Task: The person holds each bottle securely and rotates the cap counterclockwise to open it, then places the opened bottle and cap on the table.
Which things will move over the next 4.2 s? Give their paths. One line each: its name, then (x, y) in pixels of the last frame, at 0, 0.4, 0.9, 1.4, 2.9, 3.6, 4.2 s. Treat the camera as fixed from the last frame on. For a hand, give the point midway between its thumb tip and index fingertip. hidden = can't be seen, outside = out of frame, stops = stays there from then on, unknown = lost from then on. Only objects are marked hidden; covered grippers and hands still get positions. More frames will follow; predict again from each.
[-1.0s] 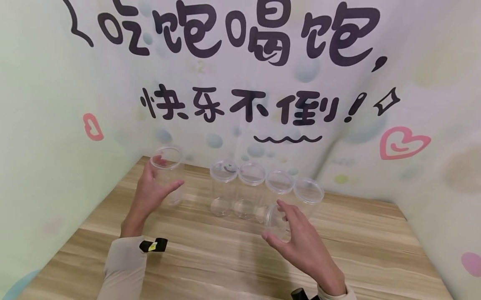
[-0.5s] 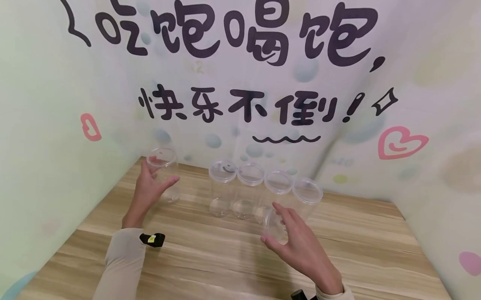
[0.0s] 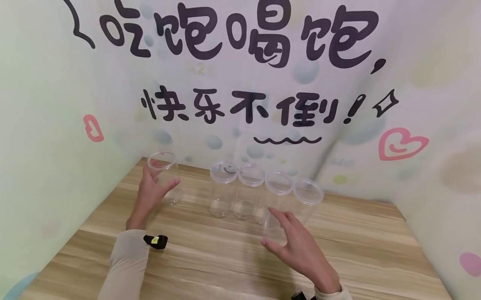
clear round plastic lid: (274, 227) (276, 229) (277, 229) (277, 230) (268, 235) (266, 240) (262, 241)
left hand: (167, 171) (167, 170) (157, 165) (176, 166) (218, 186) stops
right hand: (265, 224) (266, 225) (267, 226) (268, 226) (261, 233) (260, 241) (257, 240)

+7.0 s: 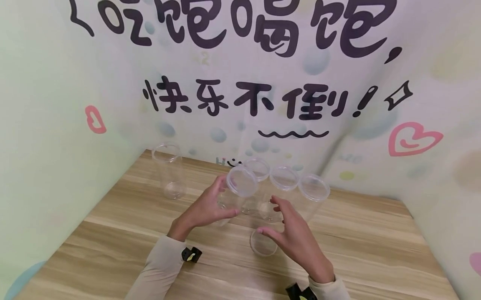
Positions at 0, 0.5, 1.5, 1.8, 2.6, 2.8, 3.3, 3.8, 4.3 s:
clear plastic jar: (233, 197) (247, 210) (251, 216) stops
clear round plastic lid: (242, 181) (261, 200) (273, 213) (273, 213) (271, 214) stops
left hand: (236, 194) (249, 209) (255, 215) (255, 215) (253, 217) stops
right hand: (263, 213) (265, 206) (269, 205) (268, 207) (265, 210) (264, 213) (262, 214) (265, 215) (266, 216)

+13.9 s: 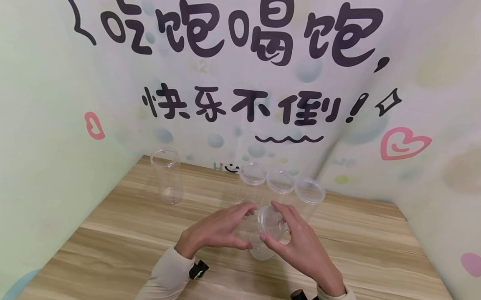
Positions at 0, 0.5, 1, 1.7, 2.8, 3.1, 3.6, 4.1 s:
clear plastic jar: (252, 226) (252, 225) (252, 226) (250, 224) (243, 217) (241, 214) (238, 206) (233, 198)
left hand: (253, 226) (253, 227) (253, 226) (252, 225) (247, 218) (243, 214) (239, 207) (232, 198)

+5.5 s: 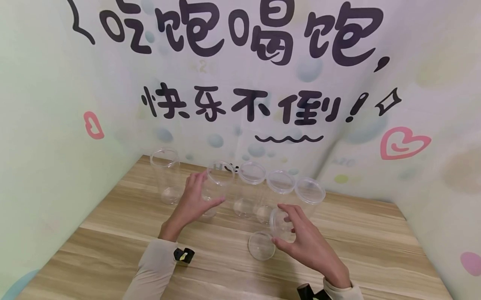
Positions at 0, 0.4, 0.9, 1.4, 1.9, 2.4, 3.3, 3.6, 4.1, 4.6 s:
clear plastic jar: (215, 191) (212, 187) (209, 184) (207, 183) stops
left hand: (217, 184) (213, 181) (208, 178) (206, 178) (205, 178) (201, 178) (198, 174) (200, 171) (206, 169) (227, 180)

